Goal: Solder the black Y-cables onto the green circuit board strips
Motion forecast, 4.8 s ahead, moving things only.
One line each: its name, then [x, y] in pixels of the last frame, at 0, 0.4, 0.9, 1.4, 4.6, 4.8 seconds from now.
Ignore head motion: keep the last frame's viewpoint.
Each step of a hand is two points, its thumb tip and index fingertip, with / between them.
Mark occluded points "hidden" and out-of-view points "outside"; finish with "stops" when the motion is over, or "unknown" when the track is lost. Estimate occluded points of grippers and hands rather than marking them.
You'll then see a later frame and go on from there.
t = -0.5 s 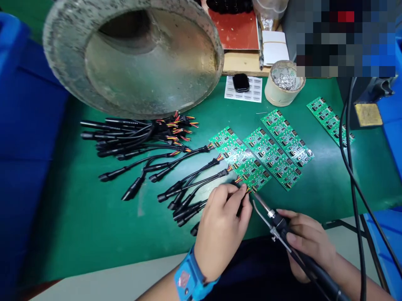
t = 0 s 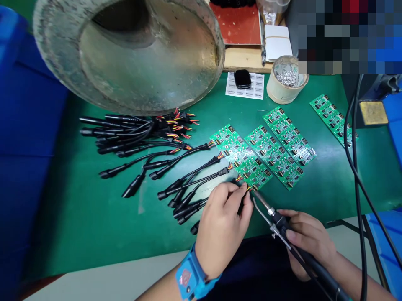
soldering iron with solder feeder: [296, 245] [297, 245] [299, 245] [298, 244] hidden [314, 201]
black Y-cable: [143, 162] [143, 162] [143, 162] [143, 162] [120, 166] [146, 169]
left hand: [249, 195]/[249, 185] [249, 196]/[248, 186] [248, 196]/[248, 192] [249, 196]/[247, 193] [140, 178]/[145, 162] [166, 168]/[174, 159]

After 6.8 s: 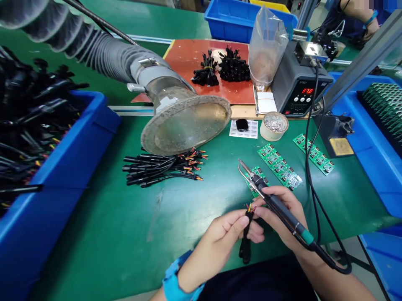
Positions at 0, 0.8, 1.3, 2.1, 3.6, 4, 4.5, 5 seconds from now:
soldering iron with solder feeder: [280, 210] [274, 205] [281, 232] [275, 236] [275, 229] [267, 232] stops
green circuit board strip: [264, 191] [261, 193] [256, 196] stops
black Y-cable: [246, 232] [226, 216] [227, 221] [228, 219] [228, 221] [228, 219] [225, 212] [224, 213]
left hand: [254, 217]/[262, 234] [237, 196]/[231, 192] [236, 199]/[237, 194] [237, 198]/[237, 195] [238, 198]/[236, 197] [237, 198]/[237, 195] [235, 197]/[239, 190] [235, 197]/[238, 190]
right hand: [257, 211]/[263, 194] [267, 202]/[263, 191] [277, 230]/[269, 217] [273, 235]/[264, 218] [274, 233]/[264, 216] [266, 231]/[257, 219] stops

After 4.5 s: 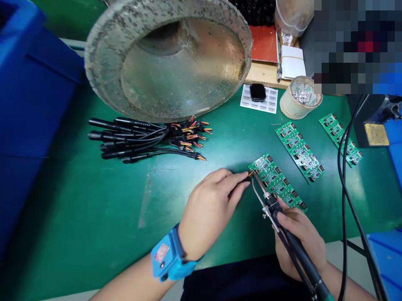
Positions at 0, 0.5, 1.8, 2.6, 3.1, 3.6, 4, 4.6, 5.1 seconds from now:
soldering iron with solder feeder: [287, 232] [289, 234] [286, 231] [289, 230] [297, 219] [304, 230] [306, 205] [296, 212] [308, 234]
black Y-cable: [235, 201] [233, 201] [234, 199] [236, 199] [223, 191] stops
black Y-cable: hidden hidden hidden hidden hidden [87, 137] [238, 222] [250, 226] [236, 214]
left hand: [247, 183]/[250, 175] [246, 184]/[249, 175] [245, 182]/[247, 172] [245, 185]/[245, 171] [212, 171]/[210, 156] [96, 139]/[96, 119] [240, 210]/[240, 207] [266, 205]/[263, 211] [251, 191]/[248, 181]
right hand: [282, 229]/[276, 217] [285, 229]/[278, 218] [280, 228]/[275, 212] [282, 224]/[277, 213] [288, 224]/[290, 208] [297, 226]/[298, 214] [280, 201]/[290, 177] [272, 200]/[273, 182] [294, 227]/[299, 217]

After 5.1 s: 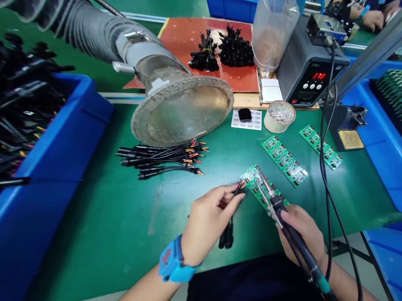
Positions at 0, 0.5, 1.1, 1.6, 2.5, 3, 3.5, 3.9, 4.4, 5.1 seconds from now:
soldering iron with solder feeder: [291, 230] [287, 244] [286, 243] [286, 242] [287, 239] [287, 240] [286, 241] [291, 235] [284, 243] [286, 242]
black Y-cable: [230, 217] [235, 211] [235, 212] [235, 211] [235, 212] [234, 212] [234, 213] [234, 213] [235, 213] [236, 216]
left hand: [242, 197]/[240, 189] [247, 200]/[247, 193] [247, 199]/[246, 193] [247, 200]/[246, 192] [246, 200]/[245, 190] [245, 200]/[245, 190] [244, 200]/[244, 189] [246, 200]/[244, 190] [244, 202]/[248, 192] [248, 201]/[247, 193]
right hand: [282, 227]/[279, 214] [283, 240]/[277, 228] [281, 240]/[276, 226] [280, 238]/[274, 224] [281, 236]/[275, 222] [280, 235]/[274, 224] [280, 235]/[274, 224] [282, 234]/[278, 220] [276, 246]/[271, 230] [280, 241]/[276, 226]

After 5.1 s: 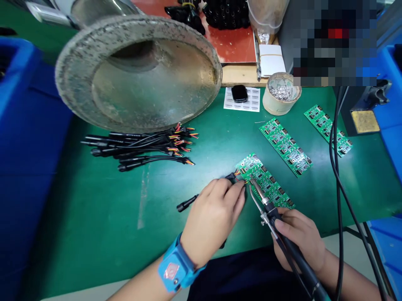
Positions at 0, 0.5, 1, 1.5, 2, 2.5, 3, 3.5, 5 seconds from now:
soldering iron with solder feeder: [286, 238] [288, 242] [290, 245] [287, 247] [285, 246] [299, 244] [295, 247] [292, 244] [293, 224]
black Y-cable: [231, 208] [227, 206] [227, 205] [225, 204] [225, 204] [222, 200] [216, 199] [218, 200] [213, 201]
left hand: [244, 192]/[243, 183] [241, 193]/[241, 185] [238, 195]/[243, 185] [236, 197]/[243, 187] [233, 199]/[245, 186] [236, 199]/[247, 185] [238, 199]/[246, 188] [245, 190]/[245, 190] [177, 166]/[181, 162]

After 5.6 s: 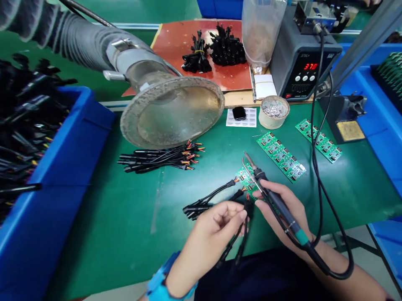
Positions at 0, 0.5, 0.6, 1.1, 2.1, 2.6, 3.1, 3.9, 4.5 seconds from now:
soldering iron with solder feeder: [278, 206] [281, 209] [281, 208] [270, 216] [297, 254] [296, 253] [298, 251] stops
black Y-cable: [240, 232] [247, 228] [248, 227] [233, 220] [236, 220] [237, 220] [238, 220] [238, 220] [230, 214]
left hand: [247, 211]/[246, 221] [256, 212]/[254, 214] [255, 212]/[257, 216] [249, 217]/[254, 219] [250, 213]/[249, 206] [250, 213]/[248, 206] [250, 212]/[248, 206] [250, 212]/[248, 205] [245, 213]/[248, 202]
right hand: [259, 205]/[261, 185] [256, 205]/[259, 189] [256, 205]/[260, 188] [256, 212]/[248, 201] [298, 254]/[288, 243] [295, 251]/[286, 240] [299, 253]/[291, 239] [295, 252]/[287, 239] [296, 251]/[287, 239]

